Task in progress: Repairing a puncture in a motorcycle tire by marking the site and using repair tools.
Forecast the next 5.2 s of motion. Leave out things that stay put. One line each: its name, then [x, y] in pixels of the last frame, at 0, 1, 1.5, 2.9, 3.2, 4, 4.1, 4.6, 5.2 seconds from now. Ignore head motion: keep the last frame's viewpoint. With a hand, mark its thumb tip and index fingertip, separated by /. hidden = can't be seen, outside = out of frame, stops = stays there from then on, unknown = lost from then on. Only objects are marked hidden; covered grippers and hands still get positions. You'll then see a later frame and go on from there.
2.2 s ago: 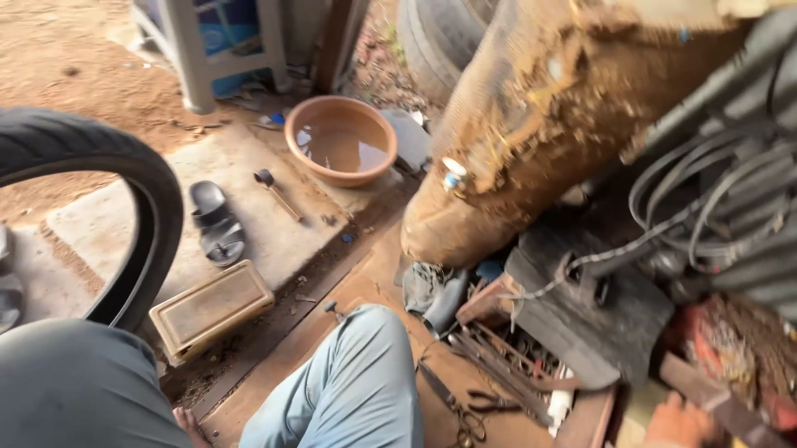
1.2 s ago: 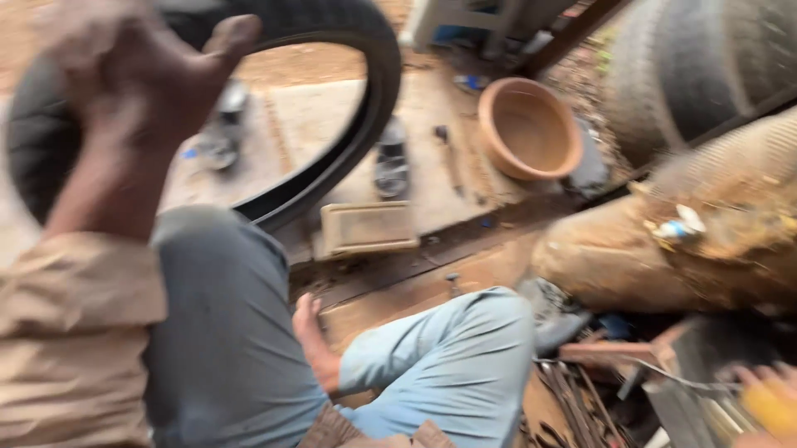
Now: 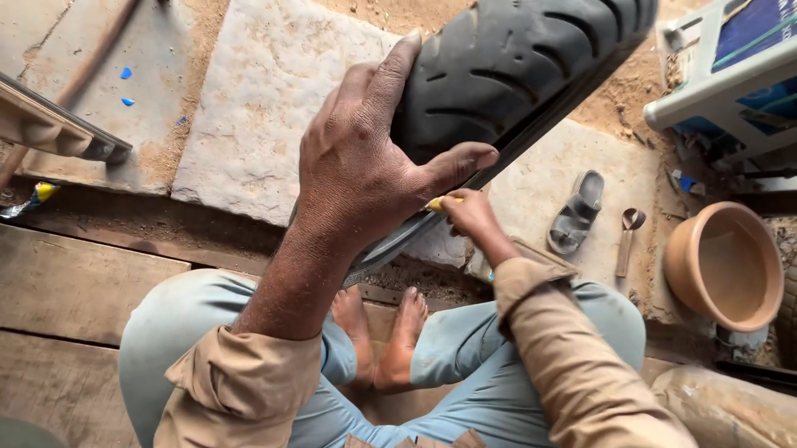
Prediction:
black motorcycle tire: [486, 87] [476, 93] [473, 77] [465, 79] [471, 85] [459, 87] [457, 83] [455, 80] [450, 79]
small yellow-handled repair tool: [438, 204] [424, 214] hidden hidden hidden hidden hidden [432, 210] [425, 217]
left hand: [488, 167]/[403, 43] [474, 159]/[428, 28] [474, 158]/[423, 21] [465, 158]/[413, 21] [464, 172]/[416, 38] [463, 164]/[415, 24] [460, 165]/[413, 23] [460, 160]/[411, 16] [446, 151]/[401, 13]
right hand: [445, 203]/[445, 202] [423, 207]/[427, 209] [412, 218]/[429, 201] [422, 207]/[446, 182] [422, 201]/[441, 179] [418, 209]/[434, 197] [417, 211]/[433, 194] [420, 215]/[437, 211] [420, 215]/[431, 208]

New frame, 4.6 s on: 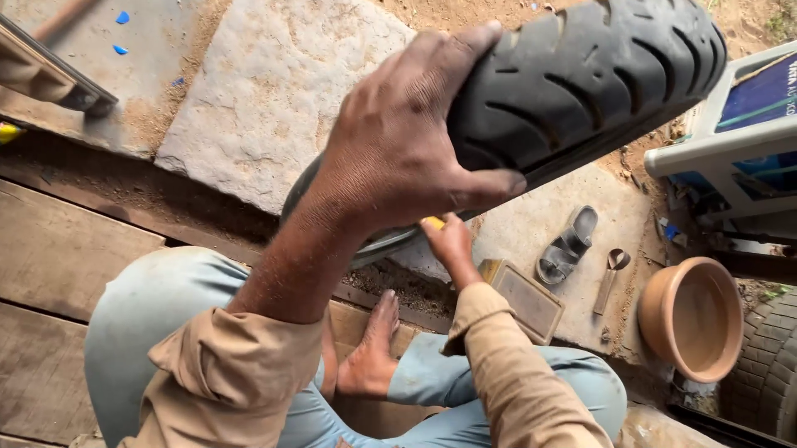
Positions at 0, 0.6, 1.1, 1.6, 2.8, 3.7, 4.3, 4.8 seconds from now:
black motorcycle tire: [523, 106] [515, 103] [516, 100] [516, 95] [517, 86] [514, 93] stops
small yellow-handled repair tool: [433, 223] [425, 229] [425, 227] [423, 231] [428, 223] [422, 219] [416, 228] [417, 230]
left hand: [508, 189]/[492, 30] [493, 177]/[478, 25] [499, 172]/[473, 21] [500, 172]/[474, 19] [497, 175]/[470, 15] [500, 171]/[477, 11] stops
right hand: [421, 226]/[437, 225] [420, 226]/[432, 221] [420, 225]/[432, 220] [420, 228]/[431, 223] [419, 222]/[430, 219] stops

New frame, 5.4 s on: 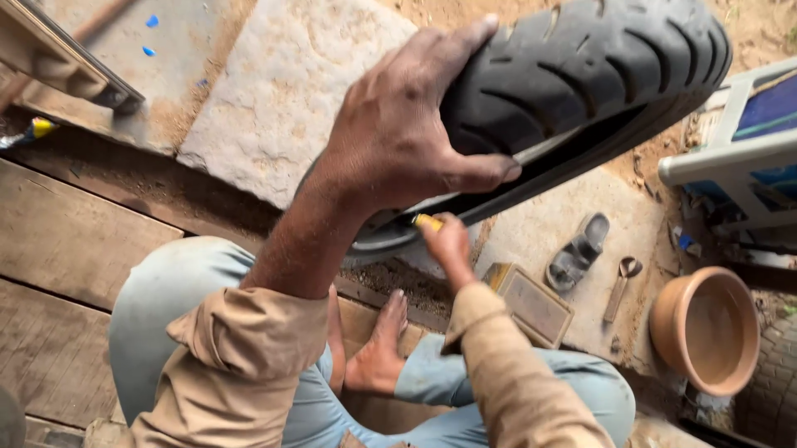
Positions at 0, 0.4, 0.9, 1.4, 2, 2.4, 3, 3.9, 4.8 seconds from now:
black motorcycle tire: [523, 97] [522, 103] [518, 107] [528, 106] [523, 102] [519, 102] [514, 103] [533, 31] [525, 48]
left hand: [502, 174]/[481, 20] [502, 178]/[486, 26] [502, 179]/[487, 30] [506, 183]/[491, 28] [501, 187]/[493, 31] [496, 182]/[484, 27] [494, 182]/[489, 27] [472, 91]/outside [480, 88]/[462, 11]
right hand: [419, 223]/[433, 219] [423, 216]/[436, 215] [424, 217]/[434, 217] [431, 210]/[444, 214] [439, 201]/[455, 193] [433, 239]/[435, 222] [431, 236]/[432, 219] [425, 229]/[425, 220] [420, 225]/[421, 213]

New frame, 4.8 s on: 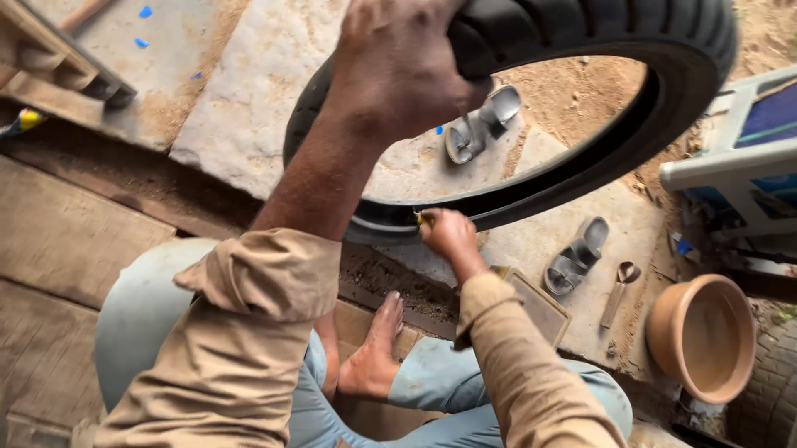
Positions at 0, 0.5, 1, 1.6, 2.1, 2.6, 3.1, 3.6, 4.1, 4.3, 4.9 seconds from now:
black motorcycle tire: [529, 31] [541, 35] [530, 43] [535, 45] [532, 45] [530, 46] [527, 44] [531, 47] [528, 51] [526, 53] [533, 50]
left hand: [482, 74]/outside [480, 72]/outside [483, 72]/[455, 26] [489, 80]/outside unknown

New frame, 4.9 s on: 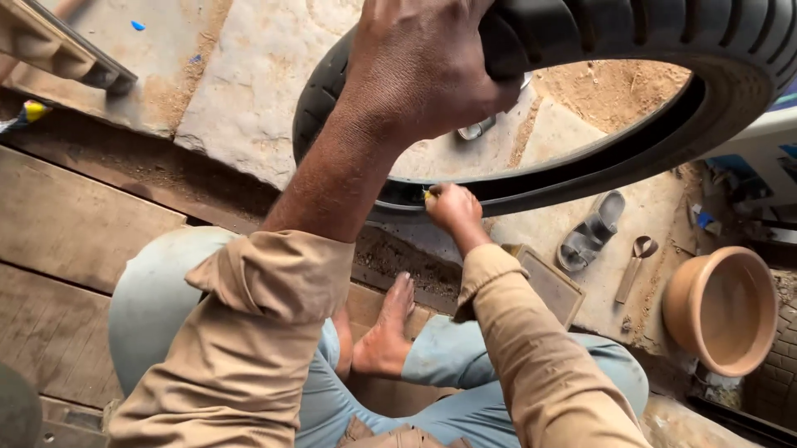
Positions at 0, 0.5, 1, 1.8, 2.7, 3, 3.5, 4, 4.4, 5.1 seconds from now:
small yellow-handled repair tool: [430, 195] [432, 197] [431, 190] [436, 200] [432, 204] [433, 206] [432, 206] [439, 197] [449, 199] [431, 202]
right hand: [429, 196]/[435, 190] [429, 200]/[434, 192] [428, 201]/[434, 196] [431, 205]/[437, 198] [433, 205]/[433, 197] [437, 216]/[428, 198] [441, 213]/[444, 200] [438, 209]/[440, 195] [441, 202]/[444, 192] [434, 206]/[437, 198]

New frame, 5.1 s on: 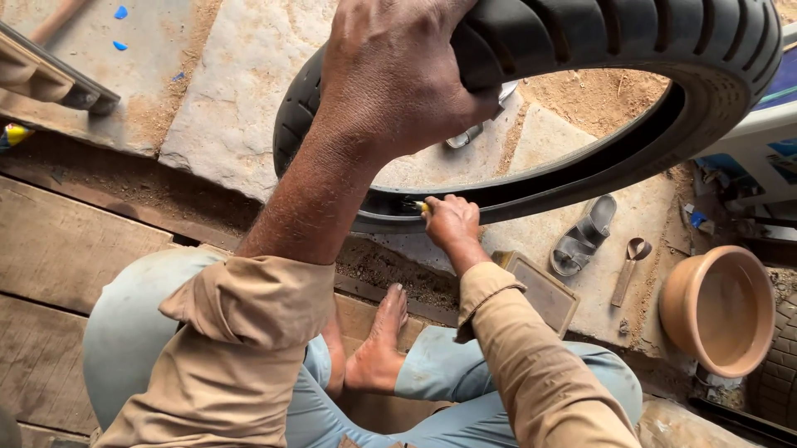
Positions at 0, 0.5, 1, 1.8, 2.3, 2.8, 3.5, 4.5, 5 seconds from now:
black motorcycle tire: [529, 40] [527, 37] [553, 39] [557, 41] [580, 29] [562, 30] [564, 32] [555, 26] [556, 27]
small yellow-handled repair tool: [423, 207] [435, 217] [438, 215] [425, 214] [430, 212] [427, 207] [424, 210] [443, 207] [426, 211]
left hand: [486, 84]/outside [491, 76]/outside [521, 78]/outside [509, 83]/outside [521, 98]/outside [510, 80]/outside [508, 81]/outside [514, 72]/outside [516, 65]/outside
right hand: [426, 211]/[429, 202] [440, 219]/[447, 212] [442, 217]/[446, 214] [423, 211]/[428, 213] [426, 209]/[435, 207] [425, 207]/[433, 206] [425, 207]/[426, 213] [451, 207]/[445, 215] [430, 210]/[430, 213]

